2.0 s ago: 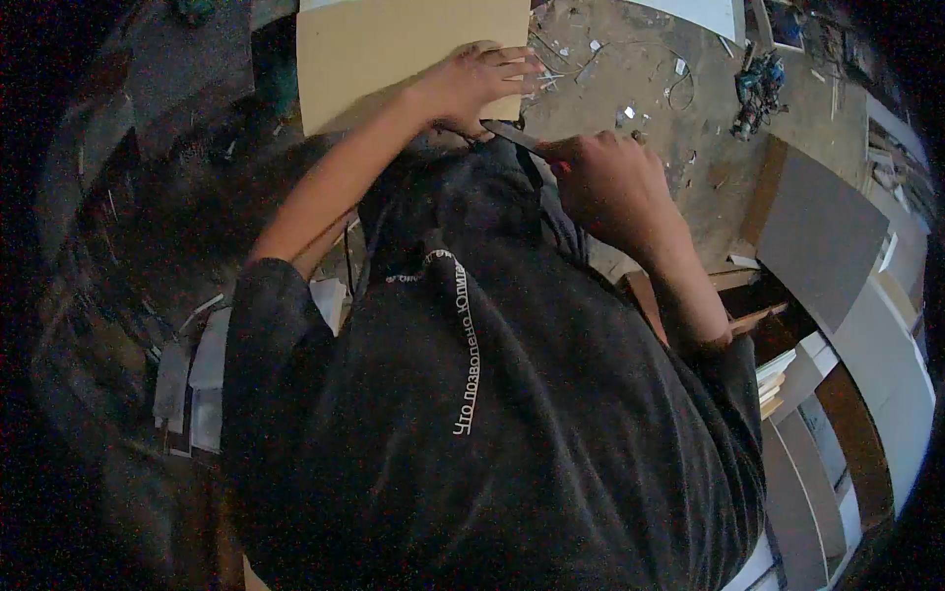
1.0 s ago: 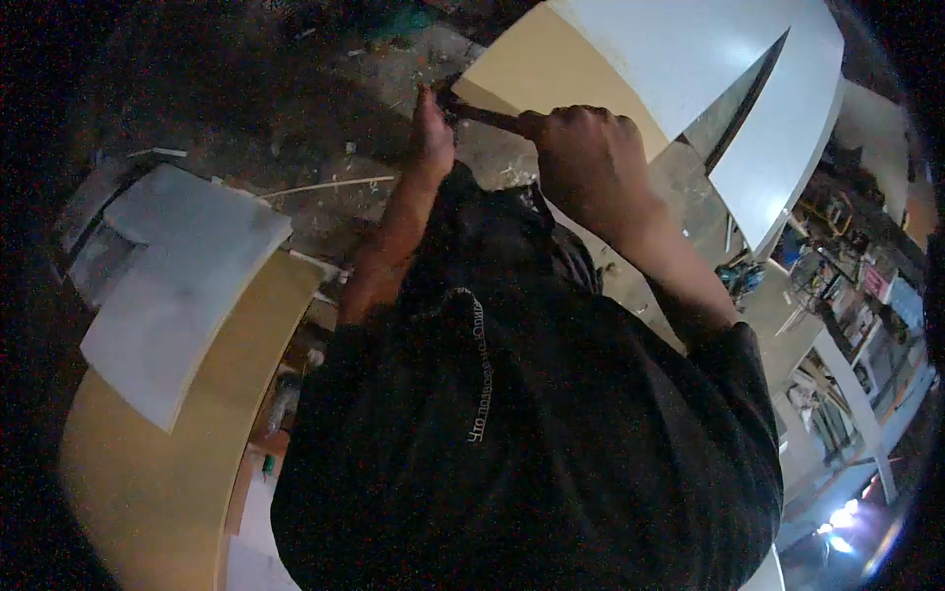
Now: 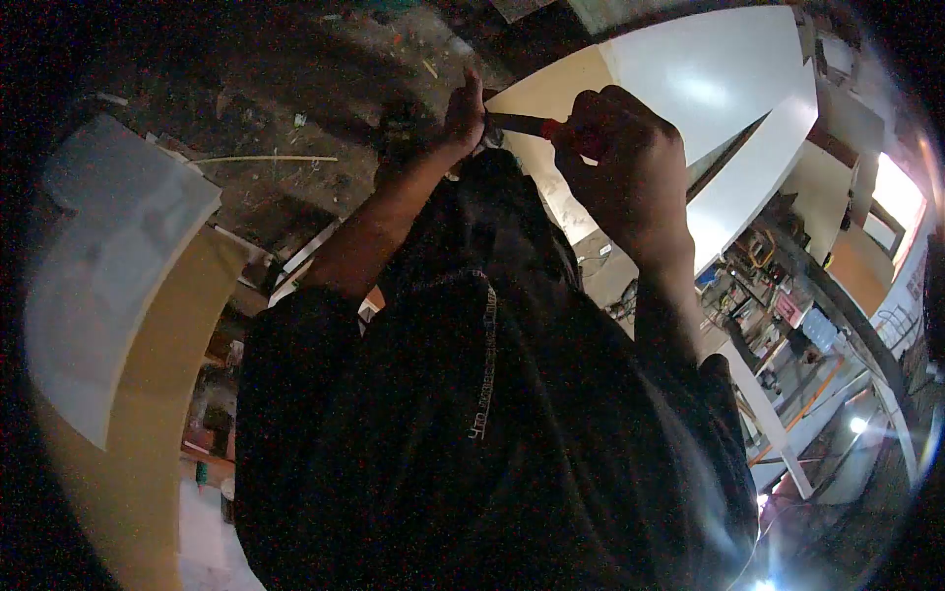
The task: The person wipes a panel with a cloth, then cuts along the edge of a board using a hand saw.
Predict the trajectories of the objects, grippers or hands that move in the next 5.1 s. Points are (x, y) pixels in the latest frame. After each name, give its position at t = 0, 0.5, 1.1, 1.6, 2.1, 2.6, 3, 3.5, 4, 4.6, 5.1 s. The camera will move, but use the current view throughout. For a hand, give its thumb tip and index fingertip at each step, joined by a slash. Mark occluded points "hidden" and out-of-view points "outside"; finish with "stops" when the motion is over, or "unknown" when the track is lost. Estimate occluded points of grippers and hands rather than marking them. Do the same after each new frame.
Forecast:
flat metal file with red handle: (532, 126) (521, 111) (506, 97) (490, 99) (473, 90) (474, 111) (466, 97) (475, 104) (553, 132) (547, 124) (495, 88)
left hand: (482, 79)/(482, 79) (477, 96)/(461, 71) (486, 93)/(489, 79) (487, 96)/(487, 87) (458, 93)/(456, 84) (496, 93)/(501, 87) (471, 90)/(472, 89) (485, 85)/(486, 86) (477, 104)/(486, 96) (477, 108)/(483, 98) (487, 120)/(493, 109)
right hand: (570, 132)/(580, 130) (555, 110)/(563, 103) (529, 89)/(514, 72) (507, 76)/(488, 66) (494, 79)/(472, 58) (499, 88)/(476, 76) (487, 82)/(473, 73) (494, 93)/(479, 82) (627, 157)/(629, 154) (613, 155)/(618, 145) (541, 73)/(541, 58)

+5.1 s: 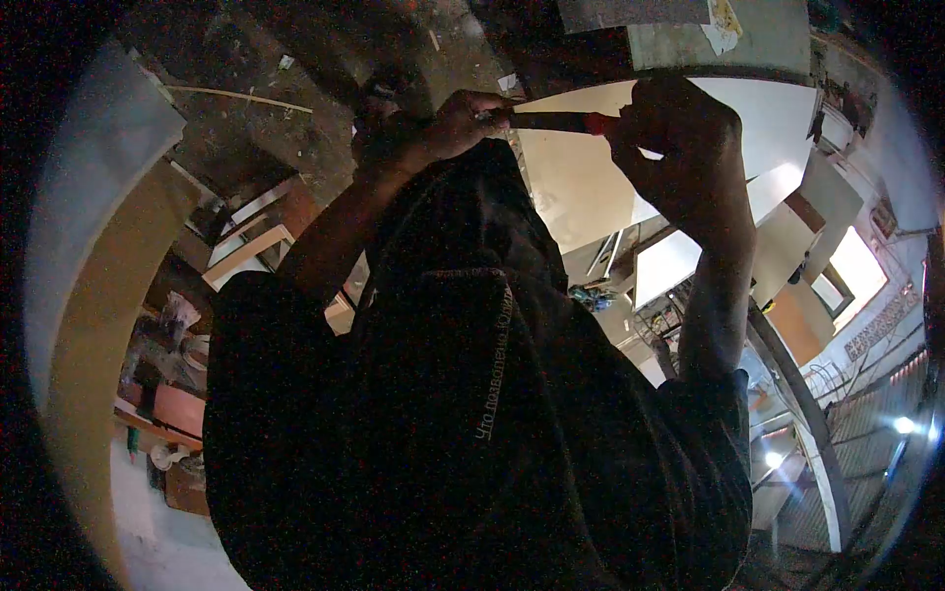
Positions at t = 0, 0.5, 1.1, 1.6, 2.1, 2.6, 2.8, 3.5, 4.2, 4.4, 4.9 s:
flat metal file with red handle: (569, 123) (520, 102) (654, 140) (620, 163) (579, 152) (554, 143) (567, 145) (563, 156) (595, 178) (603, 180) (637, 171)
left hand: (509, 125)/(516, 114) (484, 119)/(492, 112) (518, 122)/(512, 119) (480, 110)/(475, 94) (503, 116)/(509, 106) (496, 111)/(502, 100) (507, 107)/(512, 96) (516, 109)/(520, 99) (528, 117)/(545, 96) (539, 130)/(552, 109) (557, 116)/(574, 104)
right hand: (620, 125)/(629, 114) (557, 104)/(555, 88) (697, 195)/(715, 196) (663, 219)/(679, 225) (623, 200)/(625, 193) (598, 187)/(588, 163) (615, 196)/(599, 154) (601, 220)/(585, 169) (625, 237)/(616, 190) (635, 241)/(623, 189) (663, 227)/(653, 182)

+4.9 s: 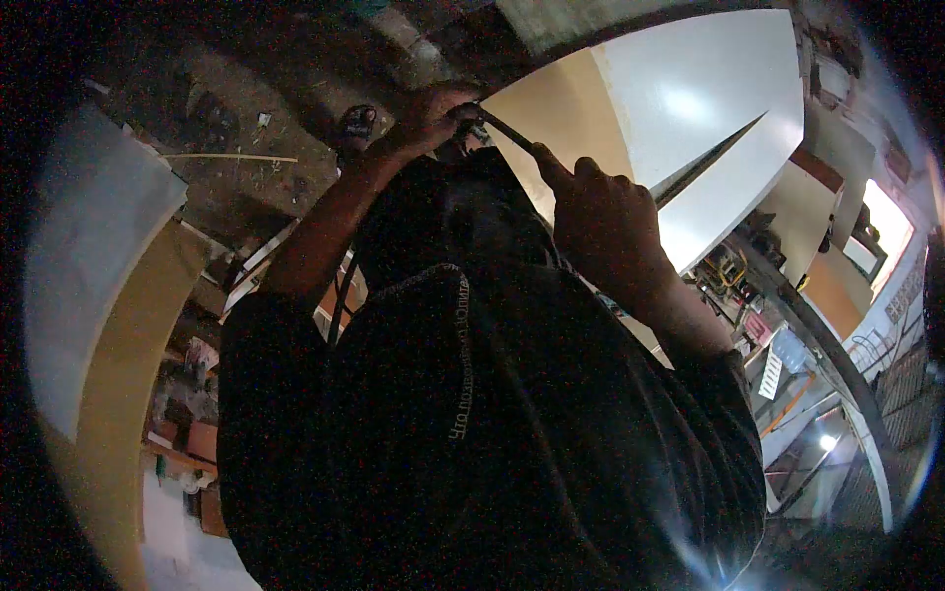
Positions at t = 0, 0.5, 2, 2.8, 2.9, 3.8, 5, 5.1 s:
flat metal file with red handle: (518, 139) (501, 134) (478, 121) (569, 154) (556, 139) (517, 140) (555, 197) (558, 215)
left hand: (465, 113)/(480, 96) (465, 106)/(476, 92) (458, 98)/(469, 76) (470, 111)/(480, 90) (476, 118)/(484, 98) (459, 105)/(468, 94) (504, 123)/(509, 79) (501, 128)/(513, 82)
right hand: (572, 195)/(542, 146) (546, 188)/(523, 142) (538, 149)/(516, 128) (655, 203)/(620, 173) (643, 195)/(602, 158) (556, 185)/(533, 148) (609, 245)/(585, 218) (612, 260)/(591, 235)

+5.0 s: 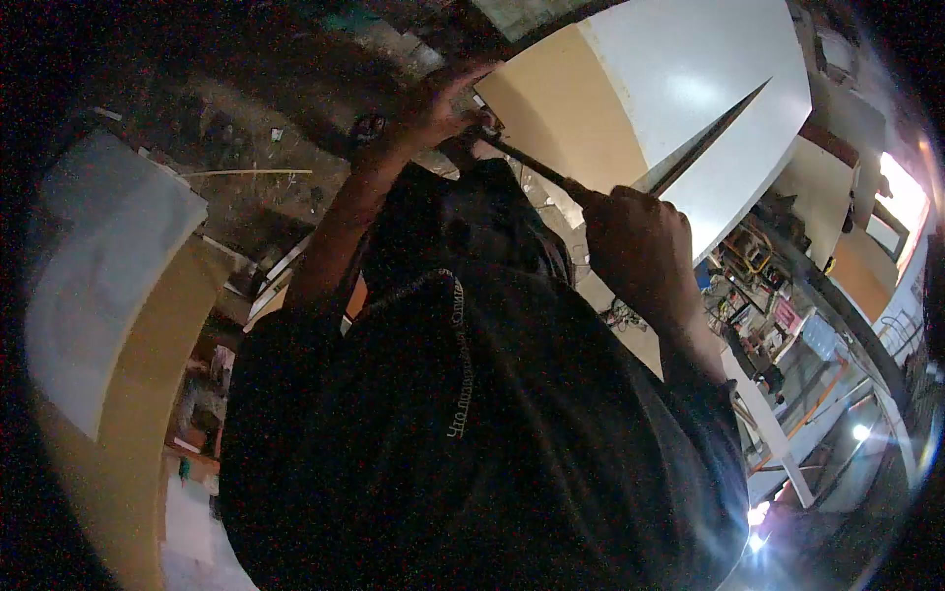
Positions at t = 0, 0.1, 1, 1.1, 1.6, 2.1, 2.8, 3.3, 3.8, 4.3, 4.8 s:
flat metal file with red handle: (543, 171) (549, 188) (537, 150) (537, 149) (543, 163) (552, 161) (545, 162) (564, 223) (612, 222) (592, 192) (568, 179)
left hand: (495, 110)/(493, 67) (494, 117)/(499, 70) (493, 117)/(491, 108) (493, 116)/(494, 109) (488, 119)/(489, 115) (483, 112)/(482, 103) (498, 126)/(497, 120) (532, 141)/(534, 119) (536, 143)/(548, 127) (518, 135)/(554, 126) (510, 128)/(549, 122)
right hand: (604, 214)/(577, 189) (608, 230)/(585, 206) (588, 199)/(560, 169) (587, 198)/(560, 171) (591, 203)/(564, 178) (579, 198)/(569, 188) (584, 194)/(566, 183) (598, 252)/(598, 246) (652, 260)/(640, 246) (629, 241)/(617, 209) (596, 223)/(582, 189)

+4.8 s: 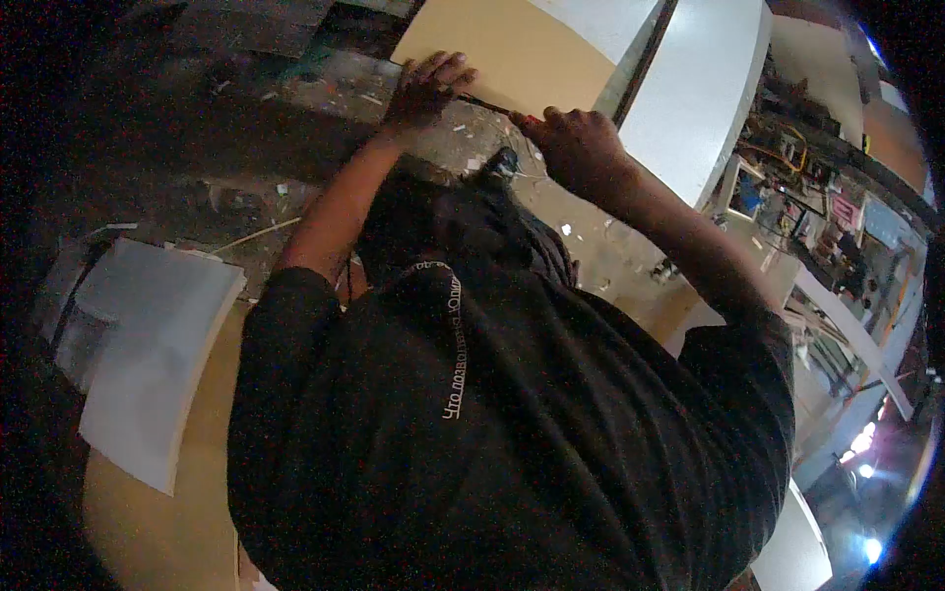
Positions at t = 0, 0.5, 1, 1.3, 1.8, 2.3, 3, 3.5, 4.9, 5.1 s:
flat metal file with red handle: (496, 109) (511, 108) (517, 116) (565, 139) (597, 169) (554, 115) (532, 121) (554, 122) (549, 136) (546, 132)
left hand: (446, 94)/(474, 70) (461, 93)/(474, 73) (460, 98)/(475, 71) (469, 97)/(472, 70) (490, 107)/(473, 75) (485, 102)/(474, 71) (464, 86)/(475, 68) (469, 91)/(478, 71) (494, 115)/(471, 75) (489, 110)/(471, 71)
right hand: (549, 141)/(517, 113) (570, 144)/(532, 117) (575, 140)/(539, 122) (635, 175)/(611, 155) (657, 214)/(638, 189) (623, 145)/(589, 122) (585, 160)/(560, 139) (605, 153)/(581, 132) (598, 158)/(583, 145) (595, 161)/(576, 151)

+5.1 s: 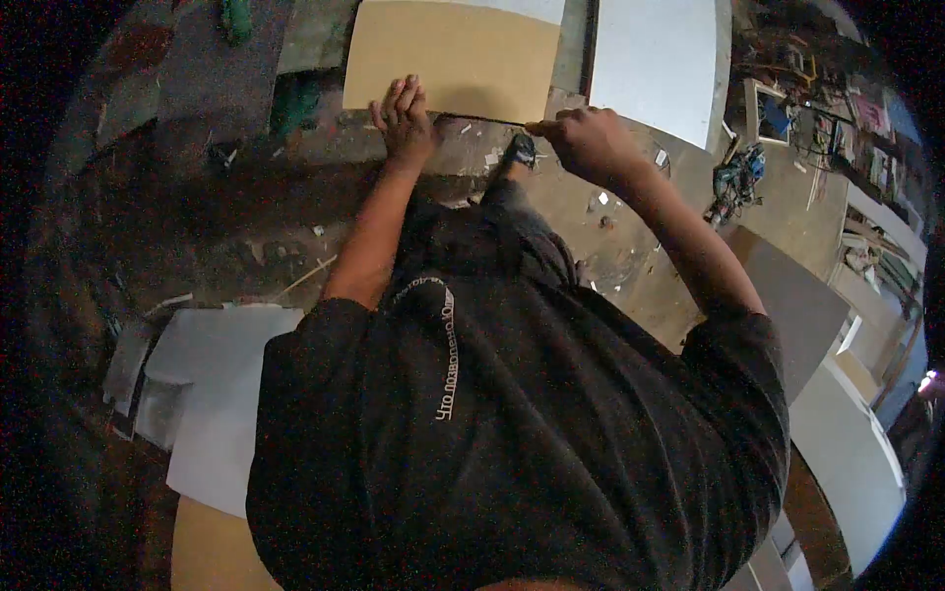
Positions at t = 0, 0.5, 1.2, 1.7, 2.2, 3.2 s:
flat metal file with red handle: (501, 123) (521, 135) (545, 131) (541, 135) (532, 136) (572, 206)
left hand: (453, 116)/(421, 90) (466, 129)/(467, 88) (484, 128)/(468, 88) (492, 126)/(466, 89) (487, 121)/(462, 88) (530, 141)/(516, 122)
right hand: (556, 134)/(537, 130) (571, 145)/(556, 138) (594, 137)/(581, 133) (591, 148)/(574, 141) (574, 154)/(562, 151) (600, 227)/(596, 216)

